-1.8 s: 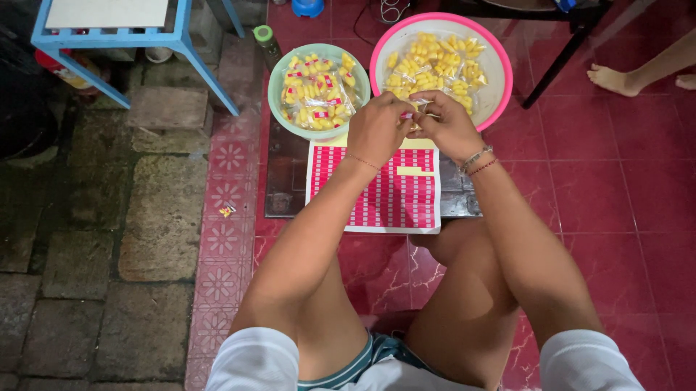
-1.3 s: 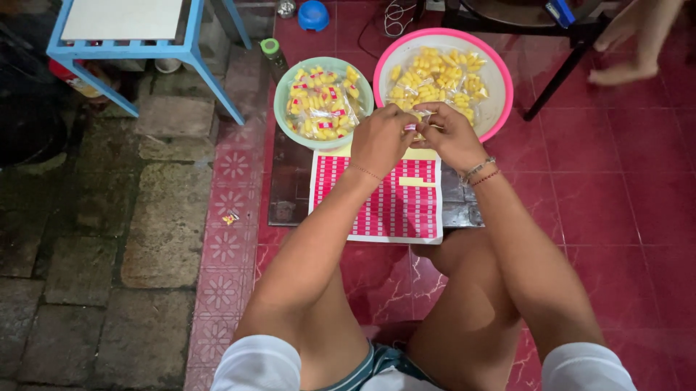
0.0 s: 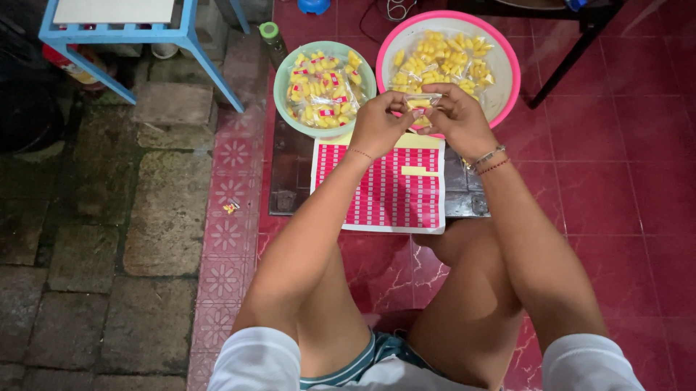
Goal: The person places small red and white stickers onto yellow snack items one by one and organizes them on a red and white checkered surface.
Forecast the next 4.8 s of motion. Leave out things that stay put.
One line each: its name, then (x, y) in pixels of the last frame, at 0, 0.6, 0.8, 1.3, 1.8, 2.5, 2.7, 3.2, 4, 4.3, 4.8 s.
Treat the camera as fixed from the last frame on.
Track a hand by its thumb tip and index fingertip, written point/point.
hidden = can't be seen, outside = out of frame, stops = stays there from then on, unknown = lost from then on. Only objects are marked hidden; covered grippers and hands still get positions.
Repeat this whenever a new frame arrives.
clear packet of yellow snacks: (420, 112) (423, 111) (423, 110) (407, 103) (291, 82) (305, 80) stops
left hand: (416, 113)/(410, 102) (421, 113)/(416, 106) (419, 113)/(417, 102) (407, 103)/(398, 89) (293, 84)/(290, 101) (302, 83)/(290, 71) (295, 89)/(291, 73) (272, 92)/(271, 69) (409, 95)/(411, 91) (404, 88)/(411, 80) (399, 90)/(406, 89)
right hand: (428, 111)/(425, 87) (427, 116)/(429, 89) (425, 116)/(427, 88) (420, 113)/(440, 66) (437, 162)/(433, 164) (425, 171)/(429, 168) (430, 171)/(430, 171) (432, 165)/(436, 169) (417, 161)/(414, 163) (407, 155)/(414, 161) (412, 167)/(420, 172)

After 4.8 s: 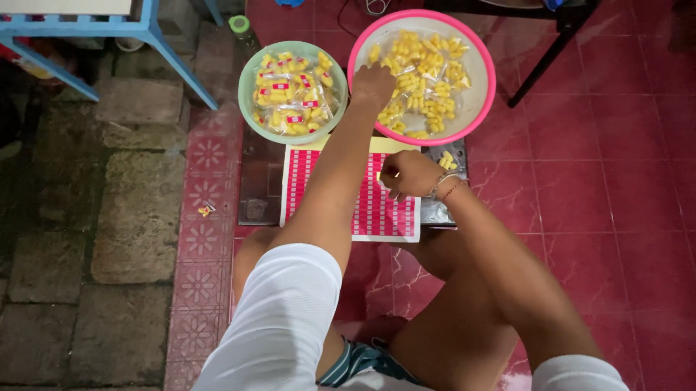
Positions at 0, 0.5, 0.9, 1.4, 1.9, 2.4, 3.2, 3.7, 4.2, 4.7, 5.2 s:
clear packet of yellow snacks: hidden hidden (399, 69) (386, 87) (372, 135) (372, 139) (375, 140) (374, 138) (379, 135) stops
left hand: (374, 93)/(382, 93) (376, 99)/(393, 77) (382, 94)/(405, 65) (382, 96)/(383, 82) (365, 133)/(358, 122) (377, 143)/(370, 128) (379, 151)/(379, 127) (380, 150)/(378, 126) (377, 147)/(377, 125) stops
right hand: (386, 180)/(394, 185) (389, 186)/(402, 183) (391, 187)/(402, 185) (408, 167)/(407, 171) (399, 145)/(395, 122) (388, 144)/(389, 132) (386, 145)/(389, 136) (385, 143)/(388, 134) (389, 144)/(391, 130) (385, 139)/(390, 130) (387, 137)/(390, 128)

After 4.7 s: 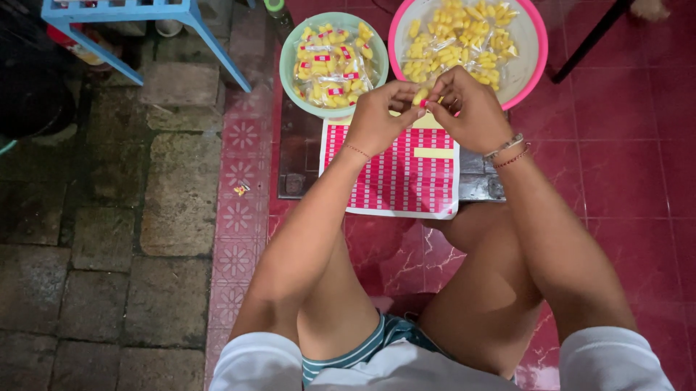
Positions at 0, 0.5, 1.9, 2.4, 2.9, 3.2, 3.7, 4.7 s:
clear packet of yellow snacks: (422, 99) (423, 97) (420, 84) (423, 81) (423, 82) (424, 82) (426, 83) (419, 83)
left hand: (425, 111)/(422, 90) (425, 111)/(421, 90) (412, 95)/(417, 75) (414, 97)/(420, 67) stops
right hand: (430, 105)/(436, 95) (432, 104)/(437, 93) (445, 103)/(441, 72) (459, 74)/(443, 61) (475, 70)/(446, 56) (478, 65)/(446, 57) (480, 64)/(449, 55) (474, 66)/(447, 51)

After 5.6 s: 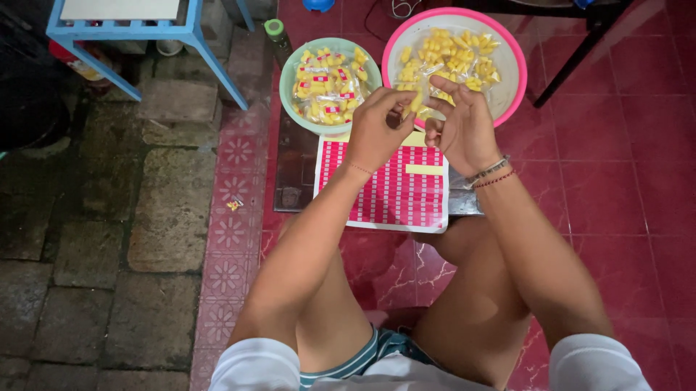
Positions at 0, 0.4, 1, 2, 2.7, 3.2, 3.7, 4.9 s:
clear packet of yellow snacks: (416, 101) (417, 106) (427, 101) (419, 109) (418, 115) (353, 59) (366, 75) (364, 89)
small red and white sticker: hidden hidden hidden (424, 111) (421, 116) (357, 62) hidden (367, 86)
left hand: (412, 116)/(415, 94) (415, 116)/(421, 96) (420, 117)/(422, 96) (420, 109)/(417, 96) (413, 114)/(413, 103) (353, 59)/(342, 50) (368, 86)/(360, 60) (420, 129)/(419, 118)
right hand: (462, 88)/(434, 81) (486, 80)/(441, 70) (488, 79)/(452, 60) (427, 112)/(431, 105) (430, 118)/(427, 110) (437, 129)/(432, 106) (435, 150)/(432, 141) (439, 115)/(432, 118)

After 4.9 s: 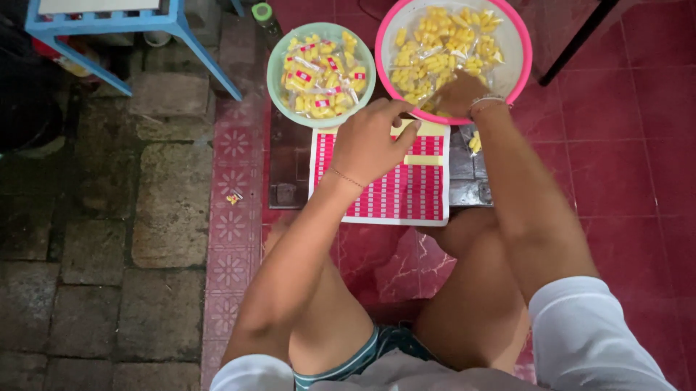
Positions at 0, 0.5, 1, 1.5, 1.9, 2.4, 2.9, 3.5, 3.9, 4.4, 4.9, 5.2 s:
clear packet of yellow snacks: hidden hidden hidden (445, 74) (408, 94) (386, 125) (379, 132) (374, 130) (379, 128) stops
left hand: (414, 124)/(414, 111) (398, 133)/(396, 123) (401, 139)/(399, 127) (413, 116)/(408, 98) (398, 97)/(395, 95) (392, 132)/(391, 123) (382, 140)/(383, 132) stops
right hand: (438, 102)/(431, 105) (452, 94)/(450, 94) (441, 99)/(445, 87) (454, 77)/(451, 68) (419, 104)/(422, 89) (421, 172)/(419, 151) (404, 180)/(405, 159) (408, 172)/(408, 169) (406, 171)/(405, 164) (408, 171)/(406, 150) (401, 173)/(405, 155) (400, 173)/(404, 159)

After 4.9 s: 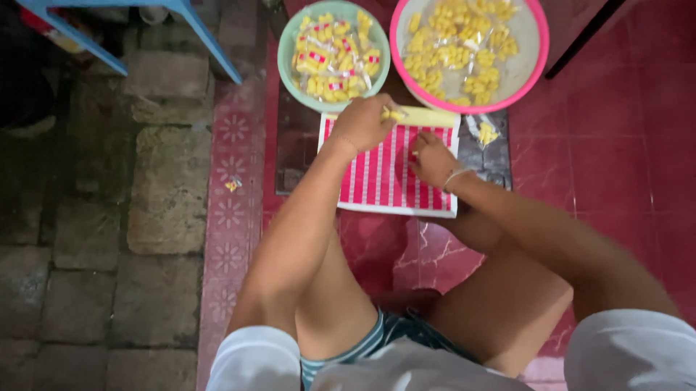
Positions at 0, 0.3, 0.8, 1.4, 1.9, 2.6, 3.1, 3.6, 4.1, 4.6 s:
clear packet of yellow snacks: (393, 114) (395, 116) (392, 115) (402, 109) (410, 115) (411, 115) (412, 115) (414, 111) stops
strip of red and white stickers: hidden hidden (419, 151) (432, 129) (428, 124) (426, 123) (426, 123) (421, 117) (426, 112) (428, 113)
left hand: (396, 125)/(397, 115) (394, 124)/(397, 116) (396, 124)/(398, 115) (399, 121)/(401, 101) (407, 127)/(415, 109) (412, 129)/(418, 109) (411, 128)/(419, 108) (415, 127)/(420, 102) (418, 128)/(420, 102) (413, 123)/(420, 98)
right hand: (408, 164)/(413, 146) (408, 164)/(413, 150) (411, 157)/(413, 144) (431, 140)/(430, 125) (433, 132)/(427, 120) (430, 133)/(422, 120) (430, 132)/(423, 120) (425, 126)/(428, 114) (424, 118)/(430, 113) (424, 117)/(431, 111)

